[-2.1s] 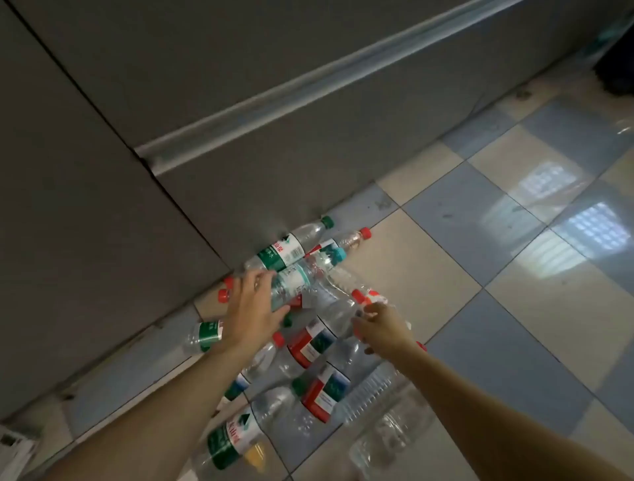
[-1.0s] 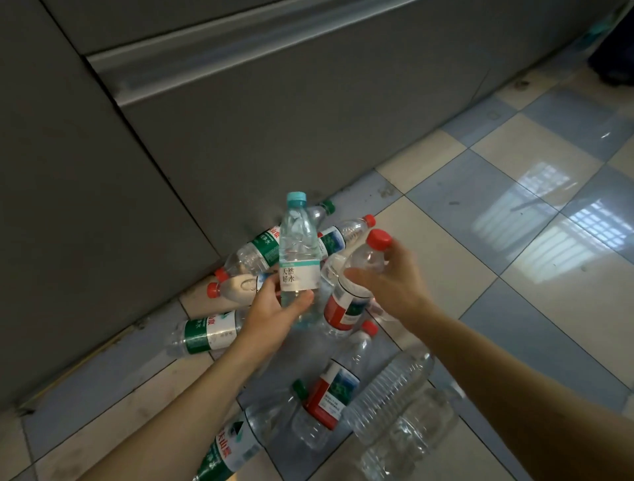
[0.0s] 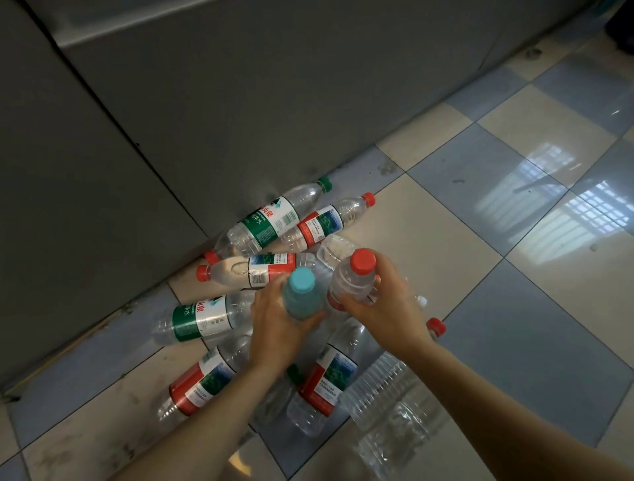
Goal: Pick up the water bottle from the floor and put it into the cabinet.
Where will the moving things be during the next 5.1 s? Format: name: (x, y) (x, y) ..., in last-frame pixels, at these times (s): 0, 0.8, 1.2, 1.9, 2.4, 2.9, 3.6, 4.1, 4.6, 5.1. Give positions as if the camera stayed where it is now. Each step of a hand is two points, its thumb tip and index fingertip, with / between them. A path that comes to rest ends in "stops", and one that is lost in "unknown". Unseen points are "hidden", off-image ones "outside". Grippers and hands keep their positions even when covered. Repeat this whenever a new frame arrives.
teal-capped water bottle: (302, 296) (258, 252) hidden hidden hidden hidden hidden hidden hidden hidden
red-capped bottle with red label: (352, 283) (352, 246) hidden hidden hidden hidden hidden hidden hidden hidden
left hand: (332, 311)/(300, 276) (299, 284)/(252, 238) unknown
right hand: (334, 295)/(355, 252) (319, 279)/(345, 228) unknown

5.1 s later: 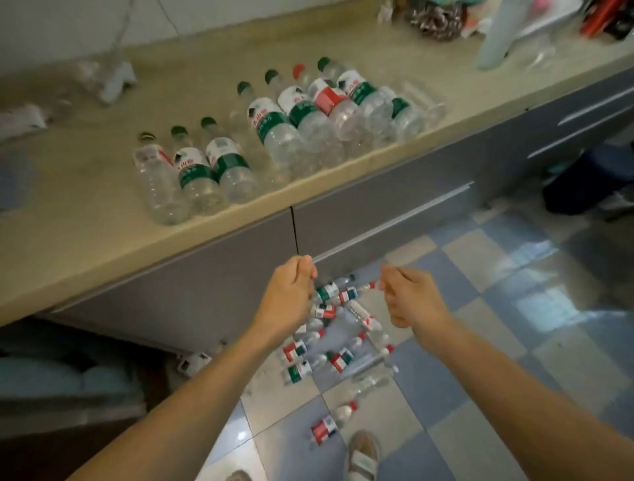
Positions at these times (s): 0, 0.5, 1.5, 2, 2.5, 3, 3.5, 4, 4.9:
red-capped bottle with red label: (345, 355) (345, 355) (344, 357) (335, 332) (329, 324) (333, 331) (306, 313) (221, 221) hidden
red-capped bottle with red label: (331, 424) (331, 424) (335, 406) (354, 345) (349, 344) (352, 340) (350, 319) (306, 207) hidden
left hand: (306, 256)/(311, 280) (317, 353)/(316, 355) (342, 369)/(338, 354) (335, 341)/(333, 336) (338, 342)/(329, 324) (341, 343)/(332, 327) (323, 329)/(305, 310) (264, 263)/(231, 226) unknown
right hand: (384, 271)/(387, 292) (353, 388)/(351, 389) (335, 398)/(349, 385) (352, 335)/(368, 324) (343, 342)/(357, 328) (342, 344)/(354, 331) (338, 330)/(351, 310) (292, 243)/(315, 201) unknown

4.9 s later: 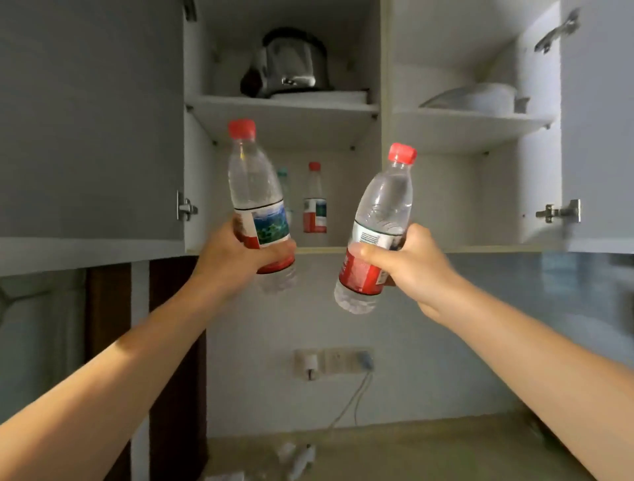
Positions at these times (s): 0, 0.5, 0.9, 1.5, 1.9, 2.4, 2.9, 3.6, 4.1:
red-capped bottle with red label: (261, 206) (270, 196) (275, 200) (278, 205) (280, 200) stops
red-capped bottle with red label: (375, 230) (326, 196) (317, 201) stops
left hand: (297, 248)/(274, 221) (291, 213)/(271, 187) (290, 217)/(277, 203) (289, 221)/(279, 213) (299, 209)/(290, 210) (405, 474)/outside outside outside outside
right hand: (351, 250)/(364, 232) (309, 199)/(322, 191) (306, 203)/(315, 203) (305, 208)/(314, 207) (329, 220)/(339, 213) outside outside outside outside

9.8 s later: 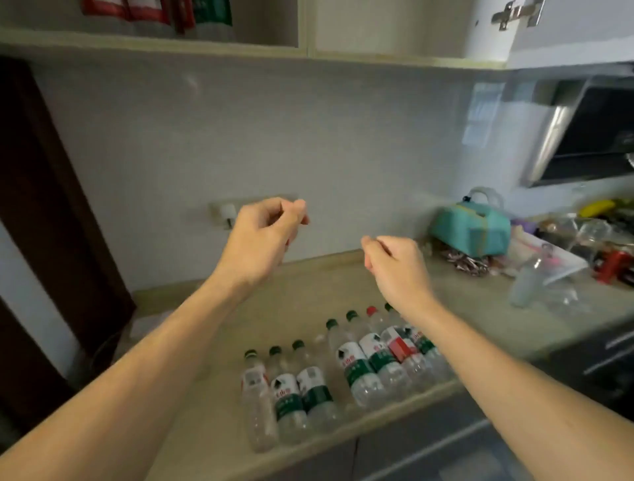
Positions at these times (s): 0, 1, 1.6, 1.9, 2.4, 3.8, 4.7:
clear unlabelled bottle with white cap: outside outside outside outside outside outside (424, 471)
left hand: (300, 199)/(304, 225) outside outside outside outside outside outside/(334, 447)
right hand: (367, 239)/(376, 273) outside outside outside outside outside outside/(418, 442)

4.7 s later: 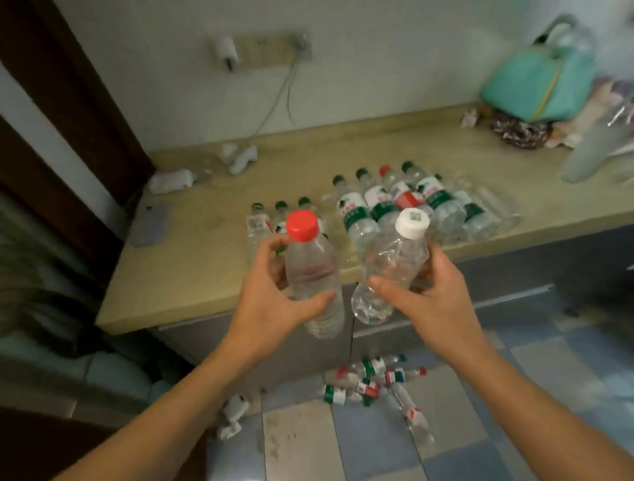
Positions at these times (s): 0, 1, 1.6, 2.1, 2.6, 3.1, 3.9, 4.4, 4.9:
ribbed unlabelled bottle with red cap: (314, 275) hidden outside outside outside outside outside outside outside
clear unlabelled bottle with white cap: (390, 268) hidden outside outside outside outside stops

